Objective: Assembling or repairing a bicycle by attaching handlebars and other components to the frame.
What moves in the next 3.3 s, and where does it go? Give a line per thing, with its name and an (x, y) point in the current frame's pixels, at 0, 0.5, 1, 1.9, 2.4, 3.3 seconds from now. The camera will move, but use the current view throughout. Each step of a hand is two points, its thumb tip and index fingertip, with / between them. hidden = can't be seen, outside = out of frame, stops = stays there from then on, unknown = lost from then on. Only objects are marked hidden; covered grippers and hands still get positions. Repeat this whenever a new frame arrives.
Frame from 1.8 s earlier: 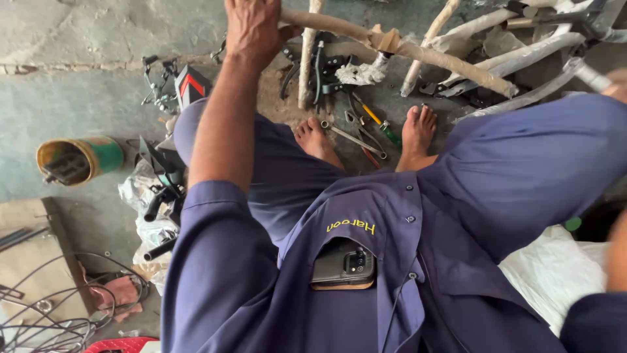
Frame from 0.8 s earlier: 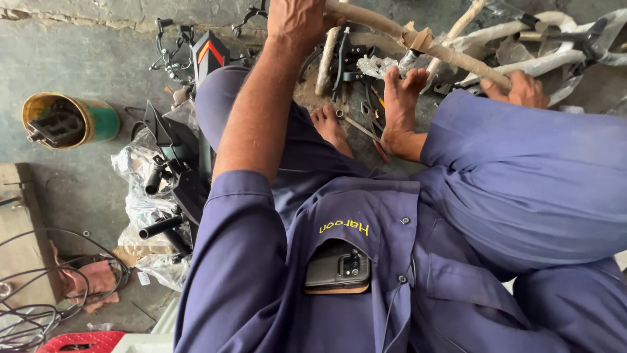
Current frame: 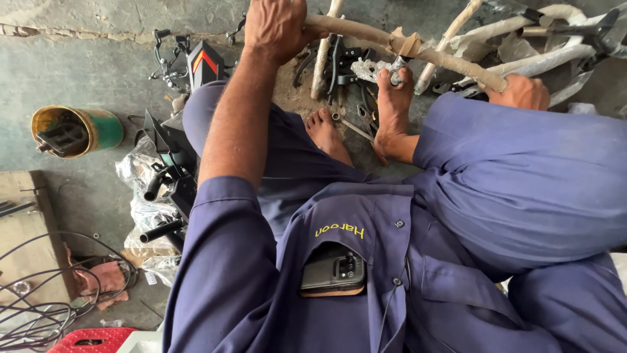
paper-wrapped handlebar with stem: (405, 45) (403, 46) (403, 50) (399, 38) outside (358, 10)
left hand: (326, 34)/(296, 13) (322, 43)/(289, 29) (330, 47)/(288, 32) (327, 25)/outside (365, 6)/outside (369, 33)/(362, 24)
right hand: (501, 106)/(530, 96) (507, 87)/(537, 82) (477, 90)/(509, 89) (476, 85)/(499, 92) (451, 100)/(450, 92) (377, 108)/(377, 94)

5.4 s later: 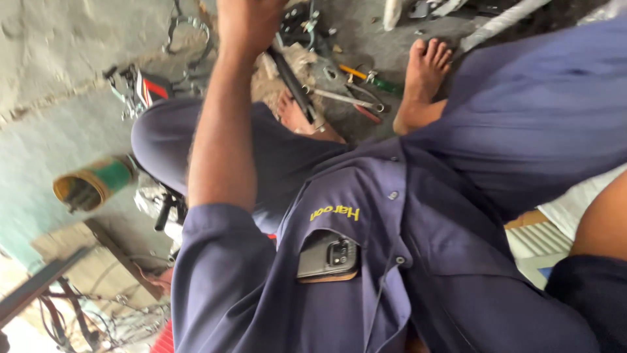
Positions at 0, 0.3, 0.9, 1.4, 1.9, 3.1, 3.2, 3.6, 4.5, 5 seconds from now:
paper-wrapped handlebar with stem: hidden hidden outside outside outside (315, 2) (318, 0) outside outside outside
long silver ring wrench: hidden hidden hidden hidden hidden hidden outside outside (390, 80) (383, 41)

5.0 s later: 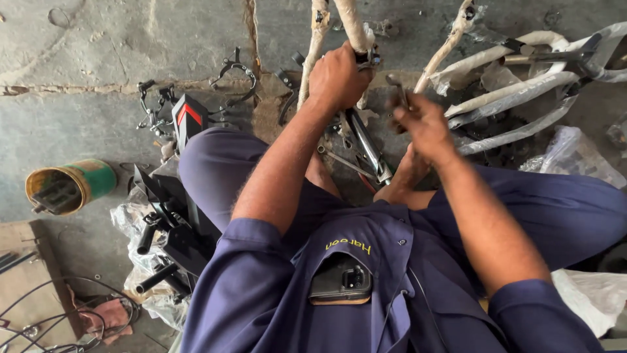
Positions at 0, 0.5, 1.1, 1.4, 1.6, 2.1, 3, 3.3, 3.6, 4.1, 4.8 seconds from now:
paper-wrapped handlebar with stem: (363, 56) (367, 61) (365, 66) (373, 68) (378, 68) (378, 71) (379, 66) (380, 65) (374, 61) (378, 59) (374, 63)
long silver ring wrench: (406, 106) (464, 36) (407, 93) (472, 35) (475, 34) (417, 99) (484, 45) (436, 74) (410, 91) (477, 21) (468, 32)
left hand: (371, 72)/(352, 56) (374, 74)/(357, 58) (371, 82)/(357, 58) (372, 78)/(359, 66) (377, 80)/(366, 67) (381, 82)/(370, 65) (379, 80)/(370, 63) (385, 80)/(376, 59) (382, 76)/(370, 58) (380, 75)/(366, 58) (377, 77)/(363, 63)
right hand: (393, 112)/(394, 107) (397, 62)/(411, 59) (387, 84)/(398, 91) (400, 86)/(415, 77) (411, 72)/(424, 75) (397, 88)/(405, 93) (414, 71)/(429, 76) (400, 85)/(423, 84) (395, 83)/(395, 93) (409, 63)/(425, 68) (400, 69)/(419, 72)

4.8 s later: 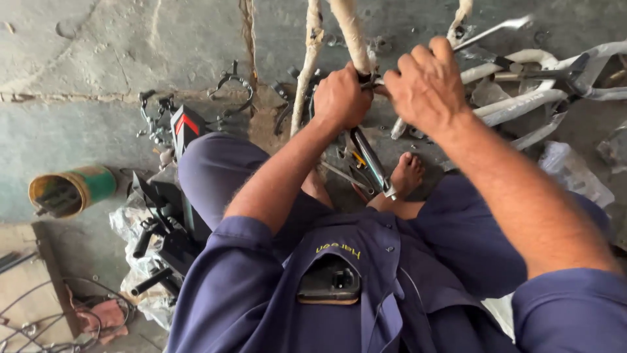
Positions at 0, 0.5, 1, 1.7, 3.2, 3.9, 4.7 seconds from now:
paper-wrapped handlebar with stem: (364, 76) (366, 78) (369, 75) (370, 74) (371, 83) (384, 98) (377, 88)
long silver ring wrench: (453, 49) (401, 99) (445, 29) (392, 102) (433, 96) (396, 134) (470, 83)
left hand: (367, 89)/(355, 75) (371, 86)/(359, 73) (371, 90)/(360, 75) (374, 90)/(362, 74) (375, 98)/(366, 81) (385, 108)/(379, 93) (384, 102)/(375, 89)
right hand: (389, 82)/(407, 85) (384, 89)/(396, 98) (399, 67)/(421, 59) (384, 100)/(385, 109) (406, 100)/(410, 100) (383, 129)/(389, 132) (414, 101)/(428, 101)

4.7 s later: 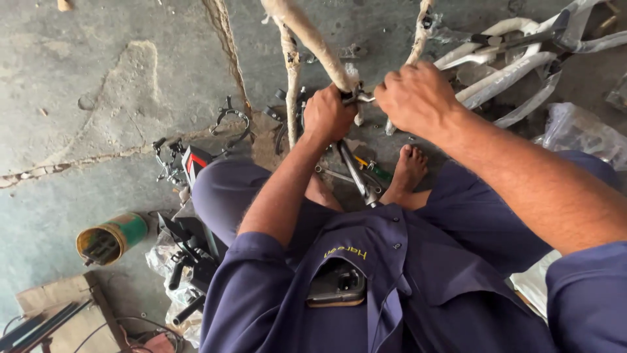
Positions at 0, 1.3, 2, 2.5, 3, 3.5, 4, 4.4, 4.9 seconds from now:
paper-wrapped handlebar with stem: (348, 92) (361, 94) (358, 102) (335, 98) (357, 110) (348, 97) (345, 86) stops
long silver ring wrench: (431, 73) (426, 93) (418, 116) (358, 123) (384, 139) hidden hidden hidden hidden
silver offset ring wrench: (341, 176) (341, 176) (341, 176) (341, 176) (341, 176) hidden hidden hidden (403, 118)
left hand: (356, 104)/(346, 94) (362, 105)/(358, 88) (358, 116)/(353, 102) (345, 112)/(335, 104) (371, 127)/(361, 114) (360, 109)/(347, 95) (358, 99)/(345, 86) (357, 101)/(347, 85) (354, 97)/(343, 84)
right hand: (381, 98)/(396, 96) (393, 104)/(400, 104) (418, 126)/(445, 124) (344, 131)/(354, 130) (380, 144)/(375, 130) (367, 157)/(367, 152) (363, 150)/(361, 147) (361, 163)/(359, 156) (384, 125)/(392, 113)

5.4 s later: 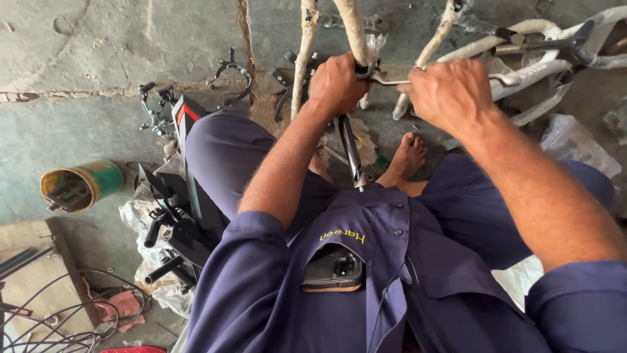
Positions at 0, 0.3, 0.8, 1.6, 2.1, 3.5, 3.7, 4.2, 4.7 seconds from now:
paper-wrapped handlebar with stem: (362, 68) (362, 76) (341, 81) (360, 81) (353, 87) (375, 102) (366, 100) (343, 52) (350, 39)
silver offset ring wrench: (443, 80) (431, 91) (359, 113) (442, 78) (422, 108) (420, 126) (401, 128) hidden hidden
left hand: (370, 82)/(360, 66) (370, 90)/(356, 75) (347, 98)/(335, 87) (367, 95)/(354, 83) (360, 104)/(352, 94) (372, 116)/(370, 101) (367, 115)/(363, 101) (358, 71)/(351, 51) (372, 58)/(366, 56)
right hand: (402, 88)/(425, 88) (421, 104)/(450, 104) (342, 116)/(353, 118) (393, 103)/(413, 98) (405, 117)/(426, 115) (394, 133)/(417, 136) (382, 130)/(400, 134) (363, 143)/(371, 134) (364, 112)/(353, 112)

